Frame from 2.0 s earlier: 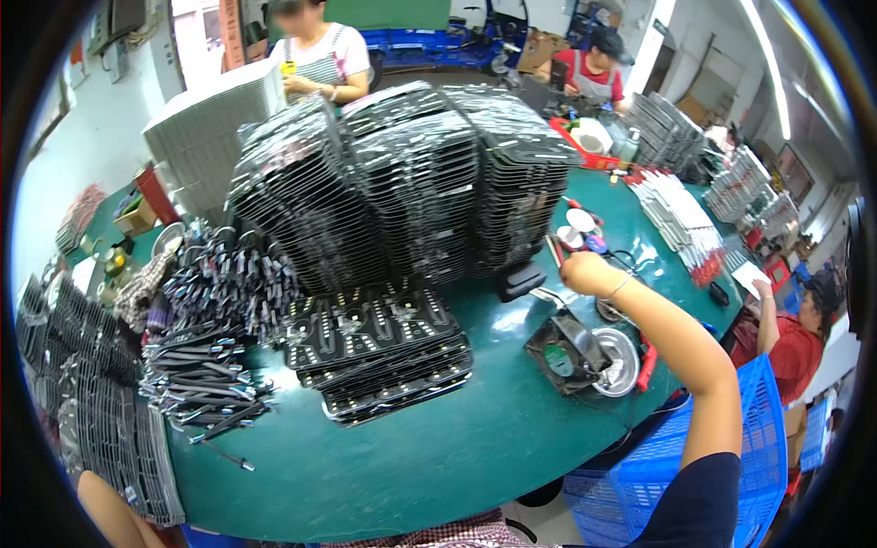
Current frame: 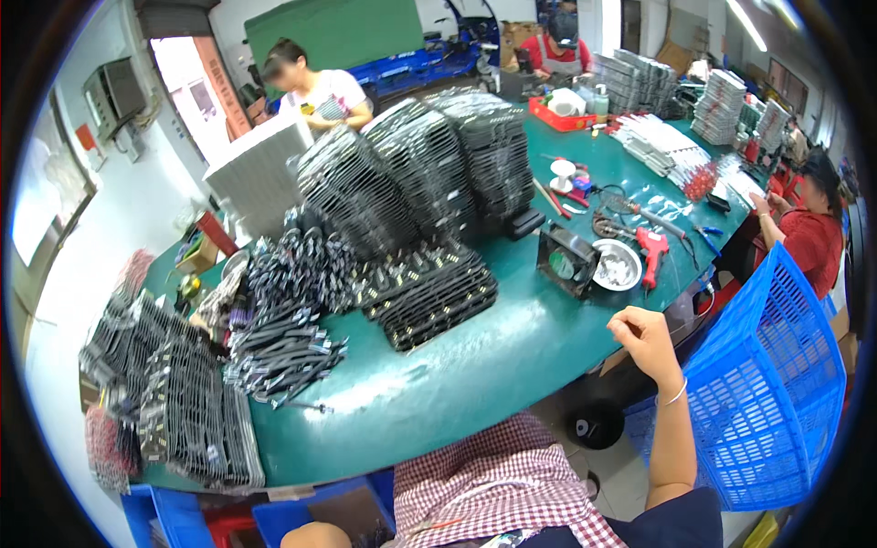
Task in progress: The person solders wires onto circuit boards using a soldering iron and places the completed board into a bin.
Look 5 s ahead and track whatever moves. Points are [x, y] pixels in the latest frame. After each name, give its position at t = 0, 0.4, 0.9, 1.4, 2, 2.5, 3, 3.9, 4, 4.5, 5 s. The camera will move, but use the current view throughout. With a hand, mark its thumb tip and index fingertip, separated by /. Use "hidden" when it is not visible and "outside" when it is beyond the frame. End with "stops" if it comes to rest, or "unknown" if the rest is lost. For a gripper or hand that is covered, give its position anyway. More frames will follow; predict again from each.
black circuit board panel: [411, 273] [411, 273] [409, 272] [449, 369] [449, 369] [449, 369] [449, 369] [419, 374] stops
black circuit board panel: hidden hidden hidden [408, 273] [411, 287] [487, 400] [476, 429] [453, 429] stops
right hand: [610, 326]/[611, 328] [496, 274]/[496, 258] [469, 241]/[468, 235] [499, 291]/[499, 266] [488, 262]/[487, 250] [534, 374]/[542, 340] [514, 393]/[521, 366] [489, 383]/[496, 375] [487, 376]/[494, 368] [491, 377]/[485, 351] [493, 378]/[484, 352]

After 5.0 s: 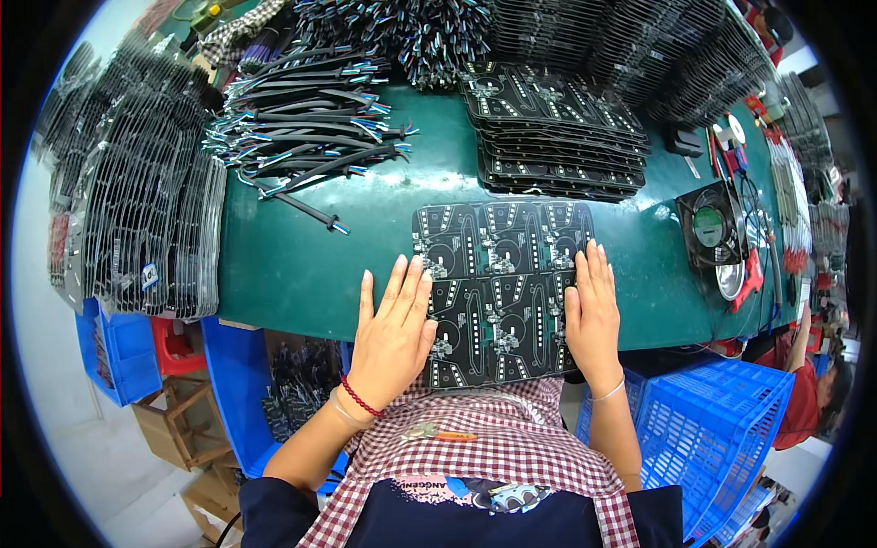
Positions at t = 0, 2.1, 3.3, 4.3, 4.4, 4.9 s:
red soldering gun: [752, 269] [759, 372] [524, 325] [526, 324] [525, 328] [520, 330]
black sleeved wire cable: [307, 208] [338, 282] [334, 272] stops
left hand: [427, 323]/[426, 276] [381, 282]/[407, 269] [396, 278]/[419, 263] stops
right hand: [573, 289]/[582, 251] [731, 390]/[737, 359] [517, 370]/[520, 358] [525, 372]/[526, 352] [521, 375]/[524, 355] [513, 377]/[513, 384]

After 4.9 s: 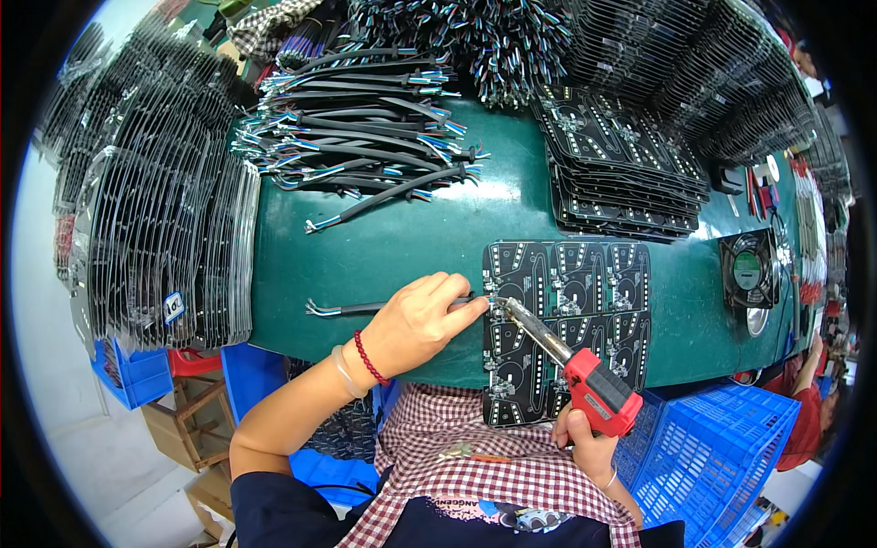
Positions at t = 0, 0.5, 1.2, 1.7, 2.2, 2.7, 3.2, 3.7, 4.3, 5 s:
red soldering gun: [592, 379] [588, 382] [587, 386] [593, 388] [589, 391] [595, 385] [614, 356] [624, 360] [706, 359] [693, 366]
black sleeved wire cable: [393, 306] [394, 305] [393, 303] [392, 303] [391, 303] [391, 307] [390, 310] [392, 309] [411, 305] [411, 305]
black sleeved wire cable: [389, 193] [389, 193] [389, 193] [389, 193] [389, 193] [389, 193] [389, 193] [389, 193] [422, 193] [460, 273]
left hand: [461, 314]/[483, 303] [462, 314]/[483, 302] [462, 315]/[486, 304] [464, 315]/[484, 304] [466, 316]/[484, 305] [466, 319]/[482, 307] [466, 318]/[480, 308] [461, 318]/[481, 309] [478, 213]/[488, 196] [520, 288]/[545, 274]
right hand: [565, 413]/[563, 419] [562, 415]/[560, 420] [557, 423]/[564, 416] [561, 424]/[565, 417] [556, 427]/[563, 418] [564, 425]/[570, 412] [604, 389]/[601, 381] [611, 393]/[605, 375] [694, 390]/[676, 364] [684, 396]/[663, 369]

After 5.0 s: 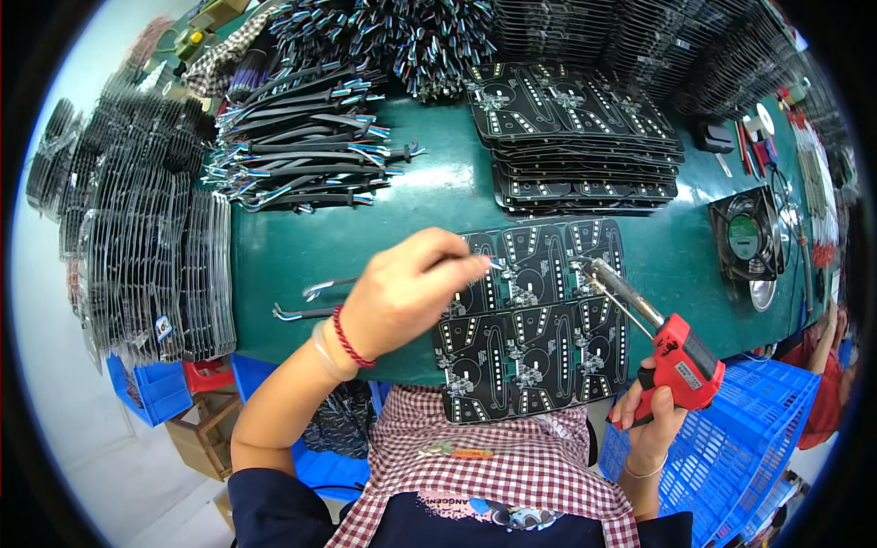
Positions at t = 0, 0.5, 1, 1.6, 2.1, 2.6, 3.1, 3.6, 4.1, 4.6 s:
red soldering gun: [680, 353] [647, 363] [634, 360] [611, 365] [614, 370] [608, 371] [611, 373] [614, 374] [606, 377] [606, 380]
black sleeved wire cable: [400, 273] [416, 270] [418, 264] [422, 254] [421, 254] [420, 254] [421, 252] stops
left hand: [461, 283]/[481, 266] [475, 306]/[509, 291] [470, 298]/[502, 288] stops
right hand: [666, 390]/[647, 357] [637, 400]/[621, 374] [619, 397]/[608, 377] [593, 400]/[588, 393] [593, 406]/[594, 382] [587, 407]/[587, 386] [590, 410]/[590, 388] [591, 409]/[588, 395] [575, 410]/[578, 406] [578, 413]/[580, 408]

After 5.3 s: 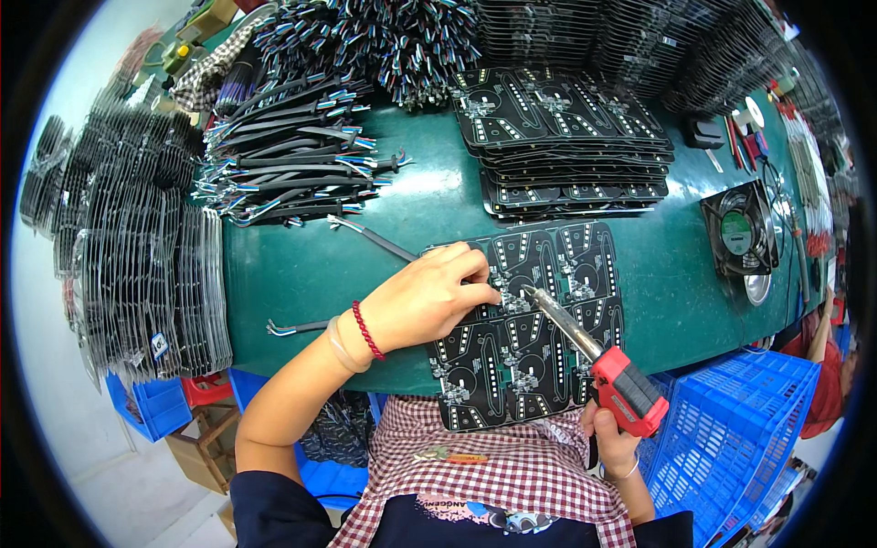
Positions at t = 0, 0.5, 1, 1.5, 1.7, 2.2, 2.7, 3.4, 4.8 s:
red soldering gun: [619, 378] [612, 377] [605, 377] [608, 374] [620, 375] [618, 374] [631, 373] [613, 373] [684, 362]
black sleeved wire cable: [414, 258] [407, 279] [406, 280] [414, 272] [418, 272] [416, 288] [414, 301] [416, 289] [414, 291]
left hand: [466, 302]/[491, 302] [483, 303]/[491, 293] [478, 308]/[489, 300] [476, 310]/[492, 303] [474, 308]/[503, 301] [475, 314]/[500, 302] [491, 308]/[496, 296] [489, 311]/[498, 304] [493, 297]/[498, 294]
right hand: [594, 413]/[597, 383] [591, 414]/[591, 386] [584, 414]/[583, 404] [586, 410]/[586, 408] [596, 413]/[594, 395] [601, 410]/[599, 386] [613, 409]/[607, 386] [597, 409]/[592, 388] [671, 393]/[651, 377]

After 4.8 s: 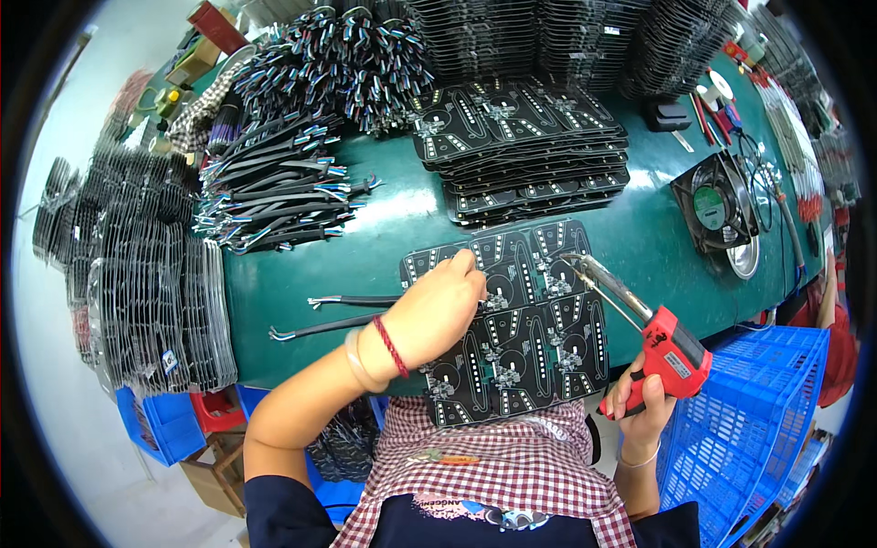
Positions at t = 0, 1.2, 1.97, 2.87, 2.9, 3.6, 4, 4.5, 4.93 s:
red soldering gun: [667, 344] [636, 357] [609, 356] [593, 363] [595, 363] [599, 358] [616, 328] [611, 329] [667, 311]
black sleeved wire cable: [395, 300] [393, 310] [392, 318] [395, 308] [395, 308] [394, 312] stops
left hand: [468, 300]/[473, 296] [457, 306]/[474, 295] [457, 317]/[481, 302] [461, 313]/[478, 303] [462, 313]/[479, 303] [463, 313]/[480, 303] [463, 318]/[477, 303] [464, 319]/[476, 303] [467, 325]/[477, 305]
right hand: [656, 375]/[636, 362] [625, 389]/[610, 368] [597, 391]/[589, 377] [575, 399]/[576, 389] [577, 399]/[578, 385] [583, 394]/[582, 402] [615, 361]/[597, 354] [610, 361]/[595, 360] [670, 340]/[641, 330]

